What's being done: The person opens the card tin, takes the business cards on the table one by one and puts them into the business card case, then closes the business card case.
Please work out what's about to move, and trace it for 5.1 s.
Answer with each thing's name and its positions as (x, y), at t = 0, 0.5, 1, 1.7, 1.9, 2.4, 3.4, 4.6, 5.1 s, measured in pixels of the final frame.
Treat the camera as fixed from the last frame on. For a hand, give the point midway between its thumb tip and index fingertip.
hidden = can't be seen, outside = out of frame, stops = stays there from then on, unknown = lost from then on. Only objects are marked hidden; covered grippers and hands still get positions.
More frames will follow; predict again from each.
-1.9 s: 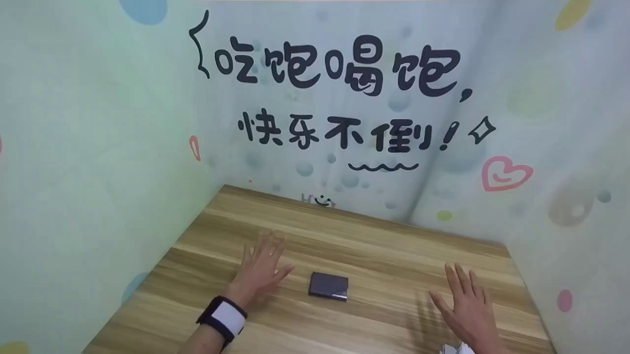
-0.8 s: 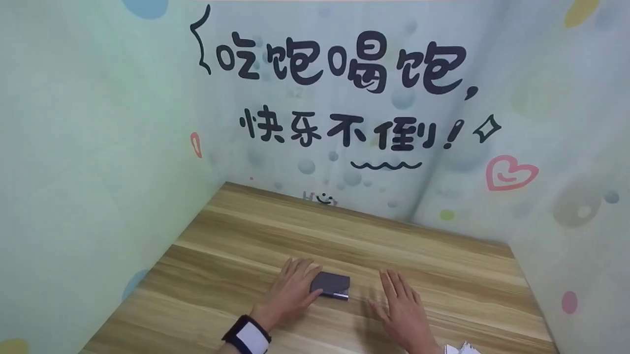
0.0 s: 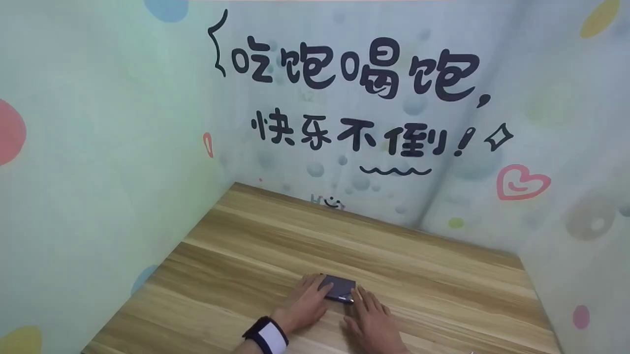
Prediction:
left hand: (328, 287) (330, 286) (330, 284) (331, 260) (327, 254) (331, 260) (330, 269) stops
right hand: (346, 296) (341, 302) (342, 302) (343, 302) (342, 303) (343, 304) (343, 305) (415, 328) (450, 352)

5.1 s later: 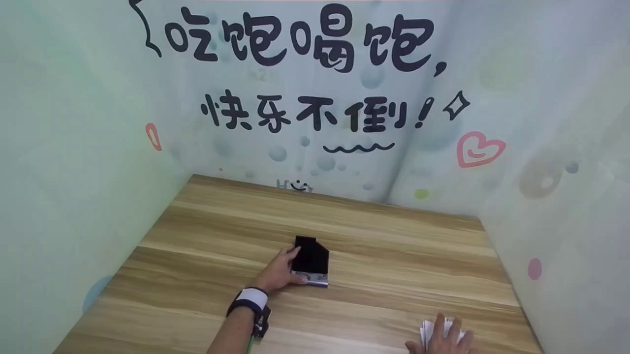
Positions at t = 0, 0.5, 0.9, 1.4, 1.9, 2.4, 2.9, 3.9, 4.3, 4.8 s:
white business card with speckled edge: (446, 332) (441, 332) (443, 331) (443, 330) (437, 319) (412, 289) (382, 258) (322, 250) (308, 252) (309, 259)
right hand: (421, 319) (435, 326) (431, 327) (438, 333) (435, 327) (417, 290) (394, 257) (336, 245) (322, 247) (320, 252)

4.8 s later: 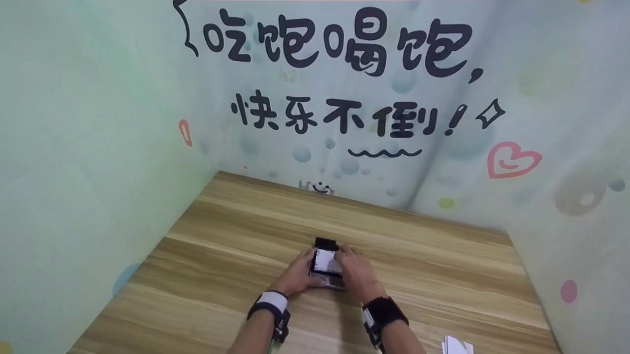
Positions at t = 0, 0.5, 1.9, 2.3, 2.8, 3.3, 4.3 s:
dark flip-lid business card case: (327, 275) (326, 275) (326, 263) stops
right hand: (341, 255) (337, 256) (333, 267) (344, 253) (389, 250) (413, 270) (451, 335)

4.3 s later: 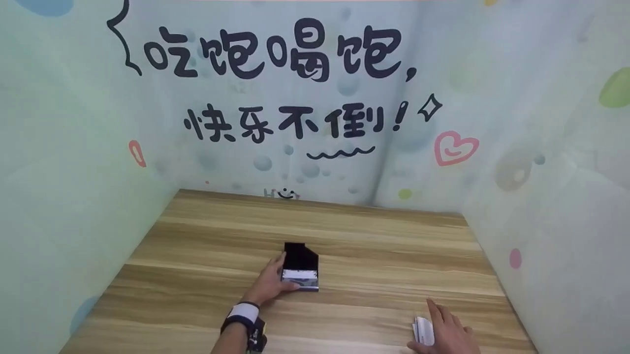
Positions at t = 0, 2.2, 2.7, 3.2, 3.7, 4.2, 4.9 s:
white business card with gold curve: (425, 331) hidden (418, 326) (389, 308) (363, 298) (345, 276) (324, 257)

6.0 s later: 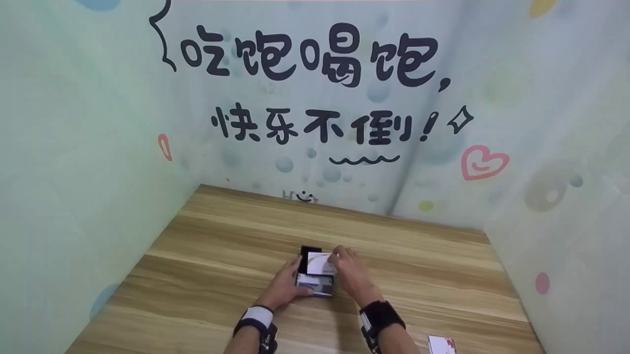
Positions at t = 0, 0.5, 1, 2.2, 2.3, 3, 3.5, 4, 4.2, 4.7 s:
white business card with gold curve: (323, 264) (315, 267) (313, 268) (311, 277) (312, 277) stops
right hand: (335, 257) (324, 260) (324, 261) (315, 274) (314, 275) (316, 278) (327, 289) (343, 311) (348, 316) (373, 333)

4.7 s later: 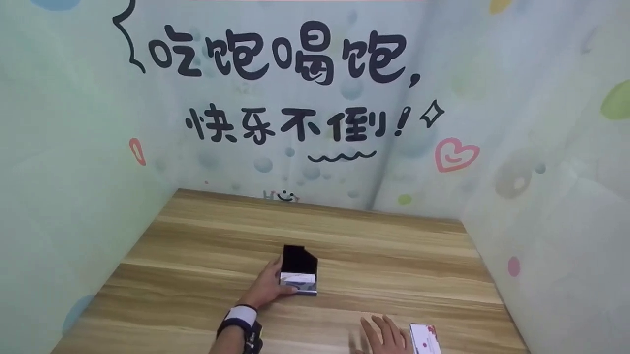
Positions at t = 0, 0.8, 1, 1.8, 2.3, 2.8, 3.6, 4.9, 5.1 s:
white business card with red flowers: (425, 340) (424, 340) (423, 341) (426, 339) (425, 341) (421, 333) (415, 322) (364, 281) (356, 276)
right hand: (355, 326) (406, 327) (418, 330) (427, 341) (433, 335) unknown

